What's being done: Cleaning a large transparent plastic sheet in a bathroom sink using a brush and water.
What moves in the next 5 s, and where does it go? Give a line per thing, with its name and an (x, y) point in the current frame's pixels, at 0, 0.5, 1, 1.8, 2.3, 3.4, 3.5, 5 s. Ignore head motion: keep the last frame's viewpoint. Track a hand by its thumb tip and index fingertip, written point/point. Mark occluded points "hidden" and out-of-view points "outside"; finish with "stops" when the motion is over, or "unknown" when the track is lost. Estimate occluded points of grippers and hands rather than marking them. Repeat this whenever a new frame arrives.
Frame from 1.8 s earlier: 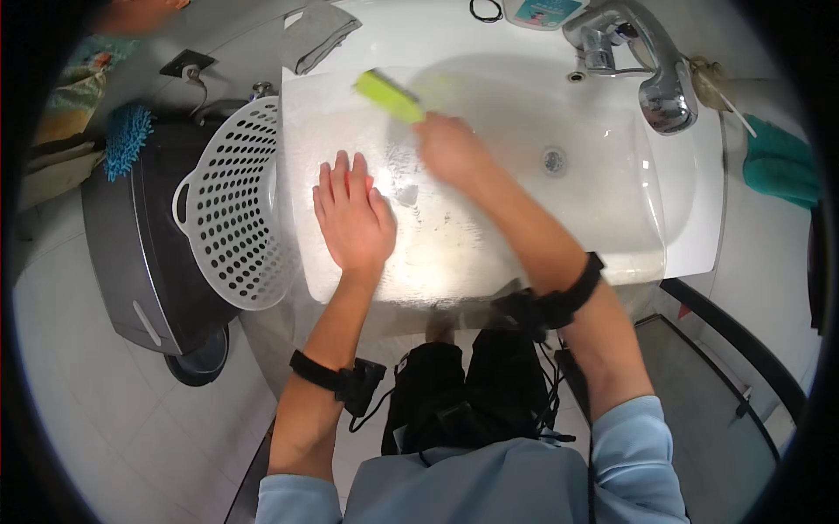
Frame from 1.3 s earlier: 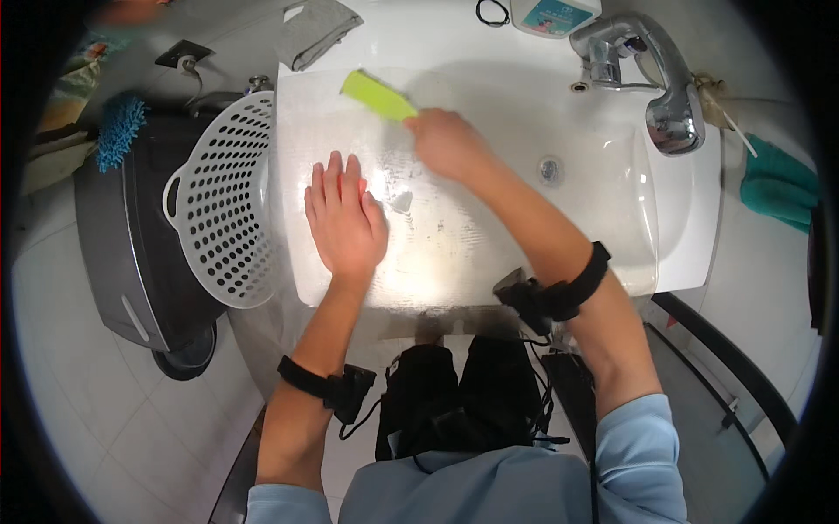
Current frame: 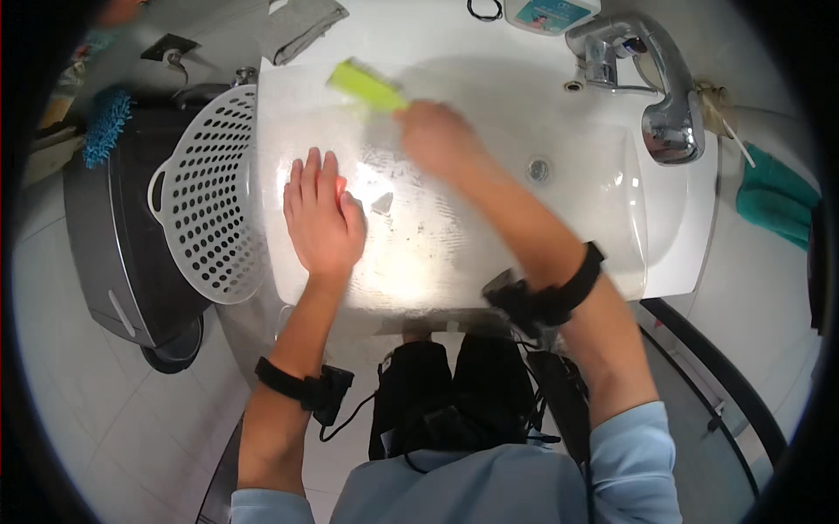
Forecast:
lime green scrub brush: (376, 90) (441, 75) (449, 96) (474, 96) (459, 104) (449, 119) (479, 120) (585, 172)
right hand: (420, 122)/(420, 124) (454, 96)/(465, 110) (472, 114)/(483, 125) (492, 112)/(498, 120) (475, 123)/(487, 136) (468, 158)/(474, 152) (498, 161)/(501, 157) (589, 191)/(590, 207)

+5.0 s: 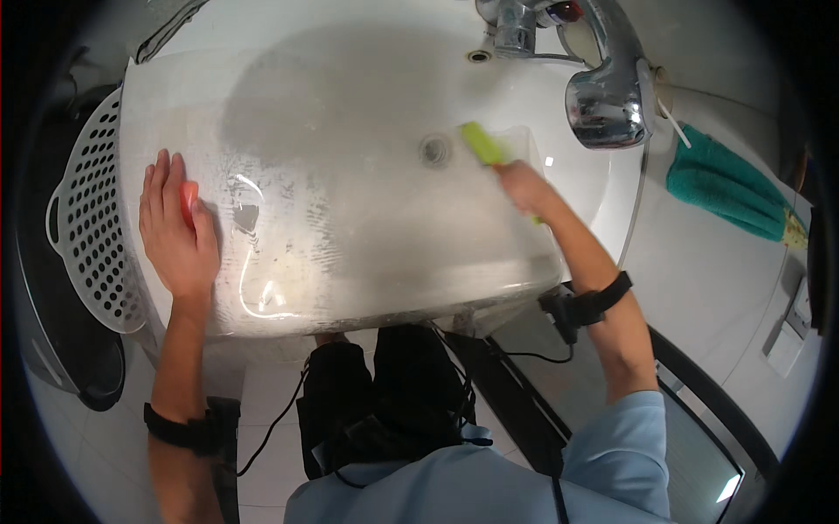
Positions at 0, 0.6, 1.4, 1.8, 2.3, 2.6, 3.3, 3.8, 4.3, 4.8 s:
lime green scrub brush: (490, 152) (485, 151) (496, 156) (525, 154) (496, 156) (491, 168) (451, 162) (335, 104) (285, 81) (259, 87)
large transparent plastic sheet: hidden (338, 219) (350, 222) (348, 225) (351, 229) (347, 228) (343, 225) (300, 215) stops
small orange plastic scraper: hidden (184, 194) (176, 193) (173, 191) (177, 190) (172, 193) (176, 189) (164, 189) (170, 194) (168, 197)
right hand: (494, 172)/(496, 189) (494, 169)/(503, 185) (501, 174)/(510, 184) (527, 169)/(538, 177) (503, 173)/(516, 185) (505, 182)/(517, 198) (473, 183)/(484, 201) (359, 126)/(377, 141) (307, 109)/(324, 127) (289, 113)/(309, 127)

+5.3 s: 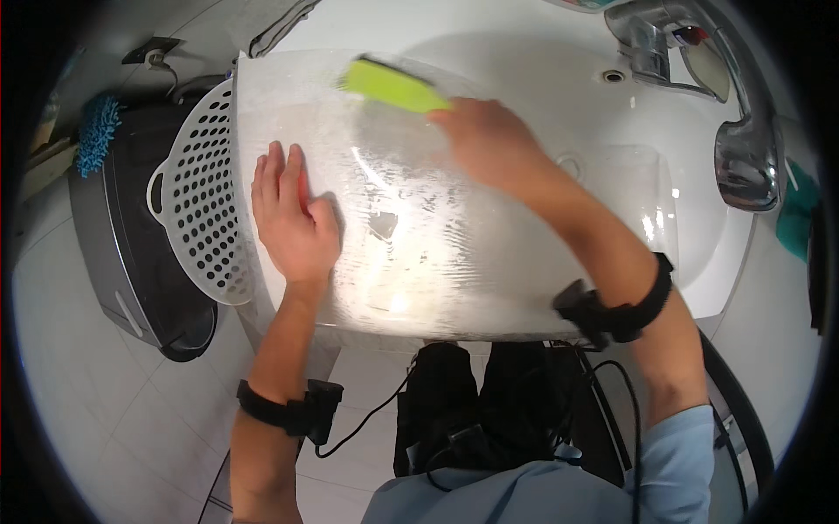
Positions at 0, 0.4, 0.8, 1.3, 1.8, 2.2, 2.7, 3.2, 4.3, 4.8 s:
lime green scrub brush: (406, 92) (389, 113) (417, 107) (348, 92) (553, 148) (551, 140) (524, 72) (513, 75) (548, 104) (507, 91)
large transparent plastic sheet: (446, 225) (453, 222) (457, 221) (447, 220) (456, 220) (467, 209) (464, 210) stops
small orange plastic scraper: (302, 186) (302, 182) (309, 183) (299, 187) (335, 69) (330, 22) (333, 29) stops
left hand: (308, 199)/(297, 150) (309, 196)/(299, 147) (311, 193)/(301, 146) (307, 191)/(295, 148) (344, 64)/(342, 31) (396, 72)/(396, 33) (415, 85)/(423, 58) (429, 79)/(433, 74) (417, 84)/(409, 77) (382, 83)/(366, 68)
right hand: (437, 120)/(456, 132) (424, 137)/(445, 147) (443, 133)/(460, 152) (394, 123)/(412, 132) (565, 187)/(574, 208) (568, 179)/(567, 160) (565, 114)/(556, 97) (558, 109)/(553, 107) (583, 135)/(577, 132) (549, 93)/(541, 89)

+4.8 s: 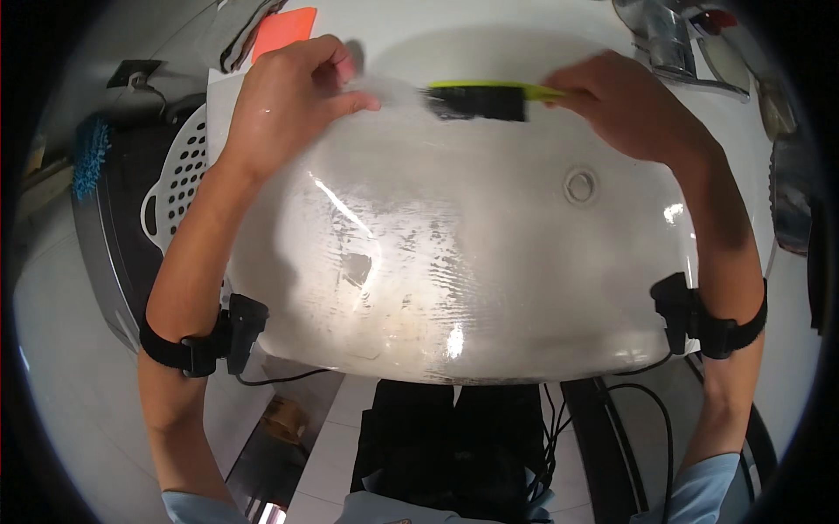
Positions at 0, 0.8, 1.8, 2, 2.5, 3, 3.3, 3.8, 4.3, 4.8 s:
lime green scrub brush: (505, 96) (462, 84) (682, 159) (645, 147) (665, 179) (695, 186) (739, 177) (735, 167) (746, 220) (749, 206)
large transparent plastic sheet: (452, 246) (466, 243) (543, 261) (539, 267) (553, 265) (551, 269) (543, 267) (543, 265) (573, 271) (569, 269)
left hand: (355, 97)/(334, 81) (363, 69)/(364, 61) (595, 161)/(579, 151) (596, 169)/(581, 161) (594, 171)/(570, 160) (595, 169)/(574, 154) (596, 168)/(575, 153) (609, 172)/(595, 154) (686, 213)/(677, 205) (664, 212)/(657, 195)
right hand: (556, 96)/(547, 92) (528, 97)/(522, 96) (711, 154)/(713, 149) (695, 154)/(699, 155) (708, 177)/(698, 153) (729, 185)/(734, 181) (756, 199)/(758, 206) (716, 197)/(717, 194) (722, 211)/(738, 229) (721, 208)/(738, 231)

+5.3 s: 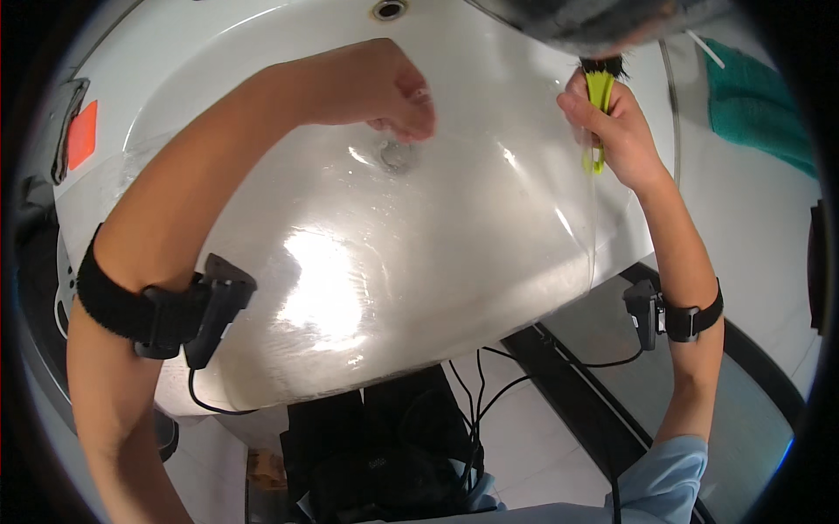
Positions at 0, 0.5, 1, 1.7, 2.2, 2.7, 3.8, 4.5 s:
lime green scrub brush: (600, 79) (596, 71) (505, 135) (468, 244) (391, 255) (409, 308) (202, 343) (130, 347)
large transparent plastic sheet: (367, 246) (383, 243) (352, 260) (313, 258) (263, 316) (283, 326) (198, 330) (196, 298)
left hand: (431, 133)/(416, 129) (393, 131)/(369, 128) (229, 147)/(216, 115) (184, 49)/(154, 61) (210, 356)/(177, 301) (189, 349)/(148, 319) (196, 384)/(170, 352) (169, 384)/(179, 376)
right hand: (560, 99)/(588, 114) (555, 95)/(579, 112) (556, 170)/(540, 127) (516, 306)/(482, 271) (447, 308)/(415, 275) (450, 348)/(419, 329) (267, 376)/(216, 354) (157, 372)/(139, 347)

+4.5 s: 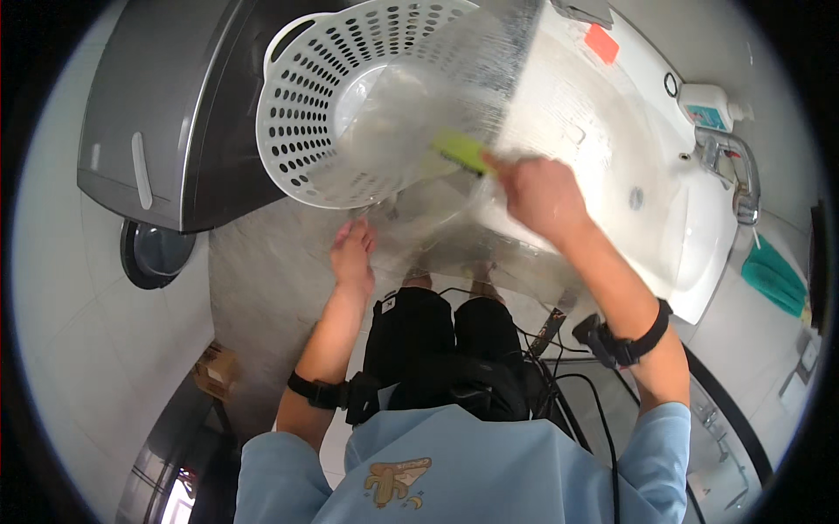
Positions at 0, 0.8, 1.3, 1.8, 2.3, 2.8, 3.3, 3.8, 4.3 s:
lime green scrub brush: (472, 155) (482, 224) (466, 232) (486, 241) (526, 202) (515, 227) (514, 232) (507, 221) (496, 159)
large transparent plastic sheet: (485, 177) (479, 190) (481, 177) (475, 197) (464, 205) (473, 207) (475, 210) (490, 208) (492, 207)
left hand: (354, 218)/(346, 222) (381, 241)/(380, 231) (398, 254)/(403, 244) (398, 252)/(404, 243) (345, 247)/(422, 198) (393, 201)/(459, 184) (400, 188)/(458, 179) stops
right hand: (517, 195)/(486, 164) (537, 252)/(496, 223) (523, 243)/(486, 223) (548, 252)/(508, 232) (554, 235)/(542, 205) (546, 259)/(531, 225) (547, 263)/(531, 232) (538, 250)/(524, 217) (529, 206)/(513, 173)

